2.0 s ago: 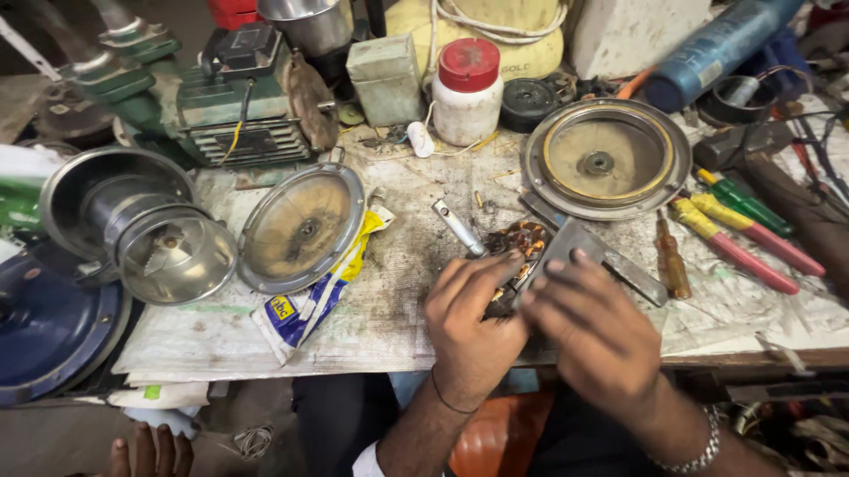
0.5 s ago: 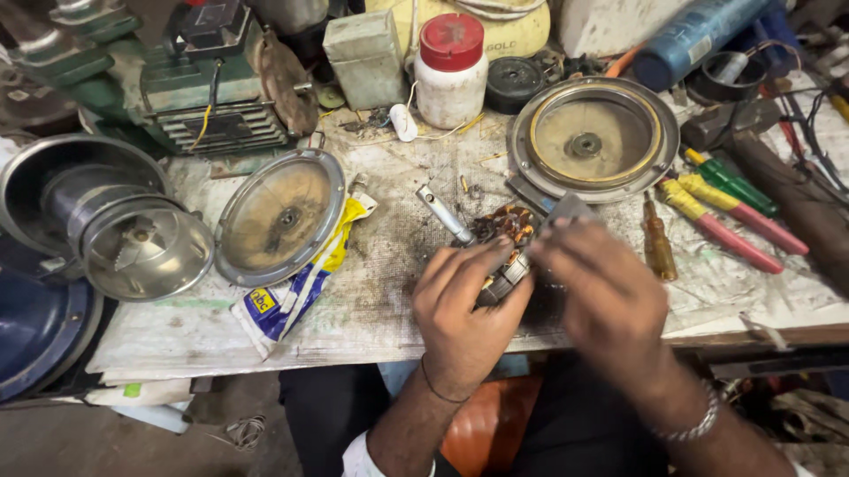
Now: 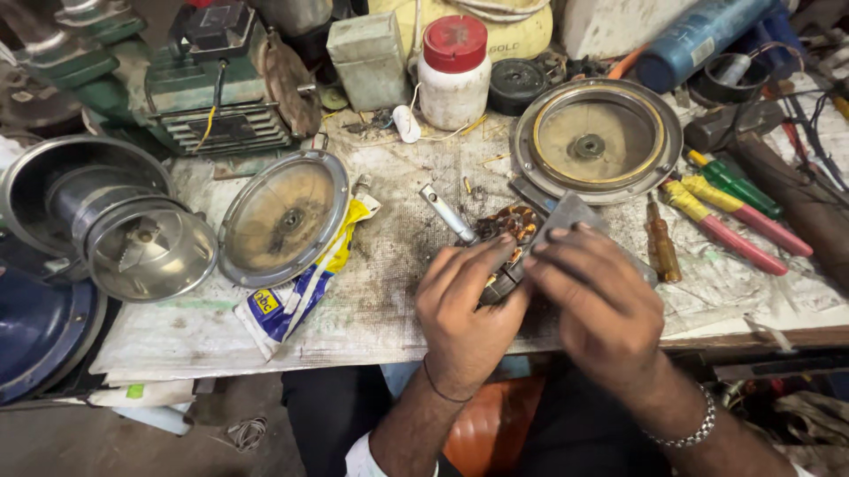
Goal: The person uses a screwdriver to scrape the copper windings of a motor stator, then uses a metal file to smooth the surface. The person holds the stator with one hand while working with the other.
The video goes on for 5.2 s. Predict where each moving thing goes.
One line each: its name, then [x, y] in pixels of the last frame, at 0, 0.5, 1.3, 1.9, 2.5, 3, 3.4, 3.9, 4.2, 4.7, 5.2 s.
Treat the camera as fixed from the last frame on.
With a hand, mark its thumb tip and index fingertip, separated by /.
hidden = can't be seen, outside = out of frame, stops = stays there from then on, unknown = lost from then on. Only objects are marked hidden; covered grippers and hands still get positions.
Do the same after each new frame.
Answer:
motor stator with copper windings: [501, 257] [501, 254] [503, 254] [512, 258] [511, 257] [492, 251] [476, 247] stops
flat grey rectangular abrasive piece: [558, 235] [544, 248] [560, 240] [572, 233] [568, 225] [576, 236] [598, 247] [591, 225] [599, 224] [603, 224] [606, 213]
left hand: [513, 273]/[504, 245] [512, 272]/[508, 238] [520, 269]/[507, 240] [533, 276]/[520, 246] [533, 265]/[512, 240] [514, 256]/[485, 233] [493, 250]/[466, 222] stops
right hand: [537, 287]/[521, 271] [542, 297]/[519, 277] [549, 284]/[530, 266] [553, 272]/[541, 260] [580, 248]/[555, 226] [587, 242]/[574, 220] [639, 222]/[643, 193] [608, 239]/[642, 173] [605, 254]/[653, 167] [604, 249]/[653, 171] [618, 234]/[663, 179]

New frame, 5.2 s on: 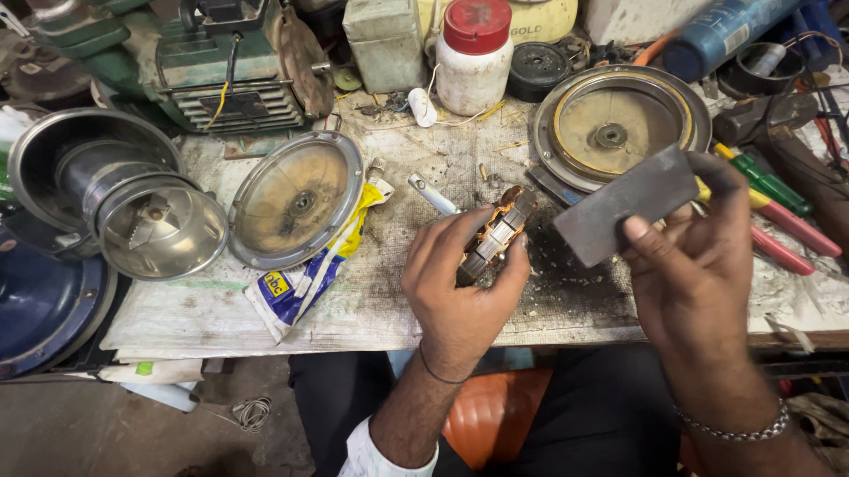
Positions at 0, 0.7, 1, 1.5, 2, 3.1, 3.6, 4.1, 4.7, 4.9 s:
motor stator with copper windings: [495, 236] [493, 236] [494, 237] [498, 239] [502, 235] [518, 241] stops
flat grey rectangular abrasive piece: [625, 205] [617, 204] [639, 206] [628, 200] [567, 221] [562, 225] [568, 223] [563, 237] [563, 233] [563, 242]
left hand: [512, 241]/[486, 209] [513, 240]/[487, 210] [513, 242]/[488, 209] [517, 240]/[491, 208] [521, 240]/[498, 206] [540, 252]/[517, 213] [527, 258]/[520, 218] stops
right hand: [636, 227]/[687, 173] [634, 228]/[687, 157] [657, 222]/[690, 190] [620, 231]/[629, 165] [599, 221]/[588, 209] [574, 240]/[561, 231] [564, 256]/[551, 252] [563, 266]/[538, 249] [562, 254]/[544, 247] [577, 246]/[554, 231]

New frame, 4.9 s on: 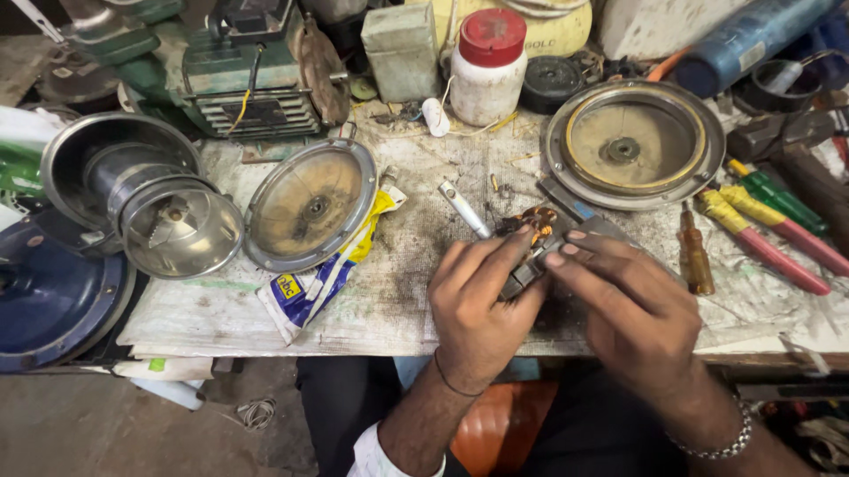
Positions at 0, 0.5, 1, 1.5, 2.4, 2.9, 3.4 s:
flat grey rectangular abrasive piece: [573, 254] [573, 251] [583, 238] [573, 249] [582, 229] [582, 236] [587, 242]
right hand: [588, 259]/[564, 243] [573, 268]/[563, 256] [571, 261]/[551, 254] [581, 265]/[581, 245] [586, 257]/[571, 238] [592, 253]/[562, 239] [571, 262]/[556, 259]

